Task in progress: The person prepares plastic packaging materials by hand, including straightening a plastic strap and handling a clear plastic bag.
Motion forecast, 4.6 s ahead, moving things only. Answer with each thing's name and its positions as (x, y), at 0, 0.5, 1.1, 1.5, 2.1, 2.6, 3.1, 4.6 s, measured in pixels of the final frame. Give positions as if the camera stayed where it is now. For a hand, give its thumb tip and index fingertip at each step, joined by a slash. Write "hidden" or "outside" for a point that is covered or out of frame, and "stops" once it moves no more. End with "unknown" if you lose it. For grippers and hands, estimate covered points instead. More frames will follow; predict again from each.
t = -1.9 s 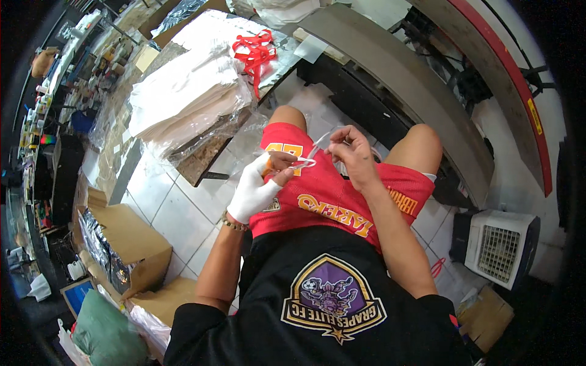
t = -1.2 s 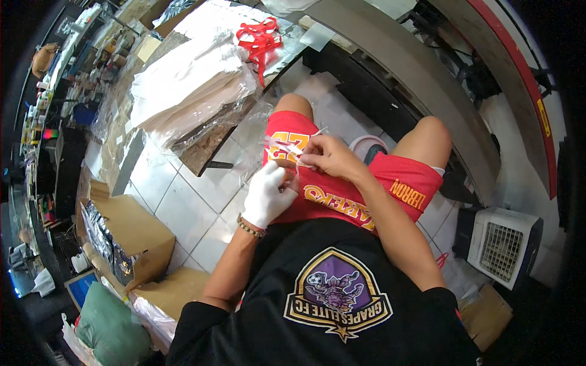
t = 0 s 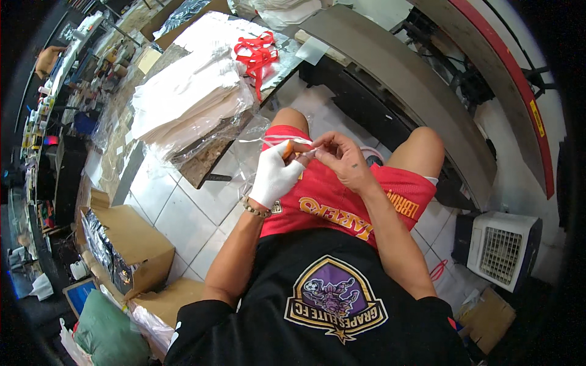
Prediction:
white plastic strap: (295, 141) (311, 135) (322, 144) (328, 143) (326, 121) (331, 104) (335, 83) (246, 128)
left hand: (314, 154)/(311, 155) (308, 154)/(307, 158) (317, 153)/(305, 141) (315, 140)/(309, 138) (247, 143)/(241, 137) (169, 138)/(169, 135) (232, 101)/(241, 94) (99, 177)/(102, 165)
right hand: (317, 154)/(318, 147) (332, 144)/(333, 136) (333, 140)/(334, 144) (346, 131)/(340, 139) (401, 112)/(386, 119) (447, 95)/(438, 95) (476, 112)/(469, 92) (415, 47)/outside

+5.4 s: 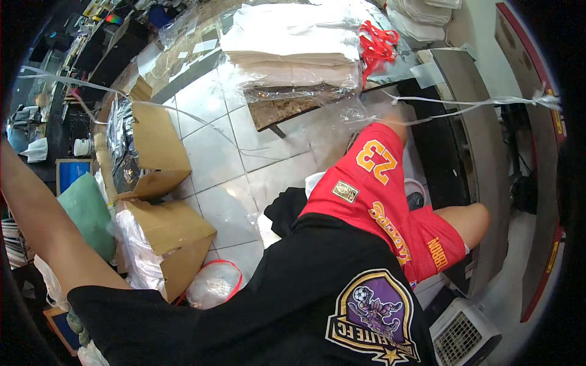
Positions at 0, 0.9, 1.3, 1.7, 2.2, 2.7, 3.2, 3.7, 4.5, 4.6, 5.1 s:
white plastic strap: (366, 114) (370, 108) (365, 95) (352, 111) (376, 135) (382, 132) (383, 133) (383, 144) (382, 144) (386, 146) (383, 169)
left hand: (115, 103)/(121, 93) (110, 34)/(135, 12) unknown
right hand: (335, 233)/(300, 225) (339, 219)/(314, 210) (361, 183)/(336, 171) (384, 90)/(384, 83) (381, 139)/(385, 124) (387, 140)/(388, 130) (384, 144)/(384, 138) (381, 153)/(383, 147) (388, 148)/(381, 150) (392, 151)/(386, 153) (394, 161)/(394, 156)

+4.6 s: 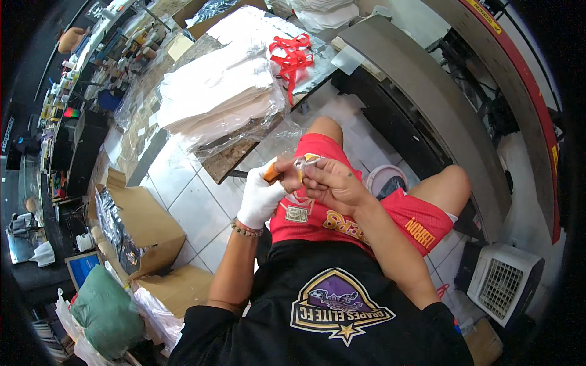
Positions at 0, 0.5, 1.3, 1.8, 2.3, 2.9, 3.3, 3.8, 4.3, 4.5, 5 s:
white plastic strap: (303, 164) (312, 184) (331, 182) (332, 177) (323, 169) (315, 169) (316, 175) (319, 198) (323, 223) (321, 243) (317, 128)
left hand: (301, 181)/(301, 168) (309, 187)/(305, 180) (331, 186)/(331, 180) (323, 171)/(317, 175) (321, 178)/(318, 173) (308, 167)/(310, 172) (311, 179)/(312, 177) (303, 197)/(299, 194) (310, 223)/(295, 217) (307, 247)/(297, 238) (286, 148)/(286, 141)
right hand: (311, 165)/(306, 169) (321, 172)/(321, 166) (340, 181)/(340, 156) (335, 177)/(340, 170) (332, 174)/(332, 168) (323, 174)/(322, 165) (322, 178)/(328, 175) (334, 200)/(341, 198) (332, 226)/(343, 216) (330, 248)/(343, 237) (366, 107)/(335, 103)

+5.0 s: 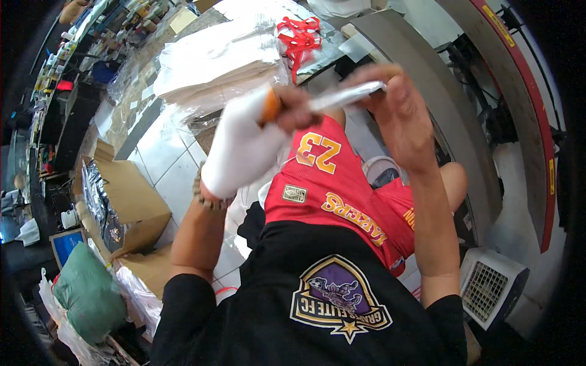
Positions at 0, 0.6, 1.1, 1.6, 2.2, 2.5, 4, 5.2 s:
white plastic strap: (341, 97) (262, 57) (390, 72) (419, 74) (359, 44) (341, 50) (324, 145) (147, 100)
left hand: (305, 115)/(304, 108) (145, 34)/(166, 23) (290, 113)/(300, 102) (343, 108)/(335, 107) (164, 83)/(165, 94) (148, 90)/(150, 101) (123, 98)/(122, 67) (39, 197)/(44, 206)
right hand: (395, 83)/(361, 76) (336, 86)/(333, 88) unknown

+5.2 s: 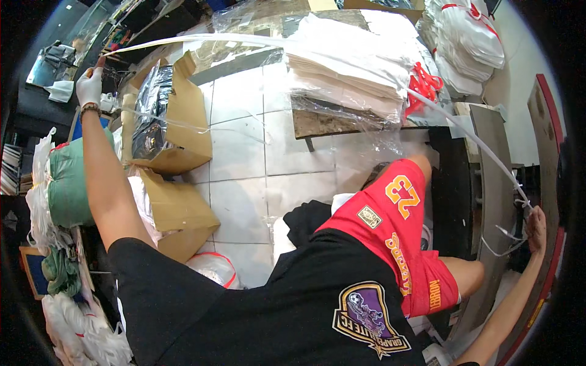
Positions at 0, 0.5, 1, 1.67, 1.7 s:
white plastic strap: (348, 60) (350, 55) (302, 91) (404, 207) (400, 207)
left hand: (101, 62)/(99, 74) (55, 72)/(49, 84) (37, 98)/(37, 108) (385, 209)/(382, 203) (380, 203)/(373, 200)
right hand: (534, 210)/(533, 215) (532, 219)/(530, 223) (512, 208)/(511, 217) (414, 229)/(422, 212) (416, 234)/(422, 215)

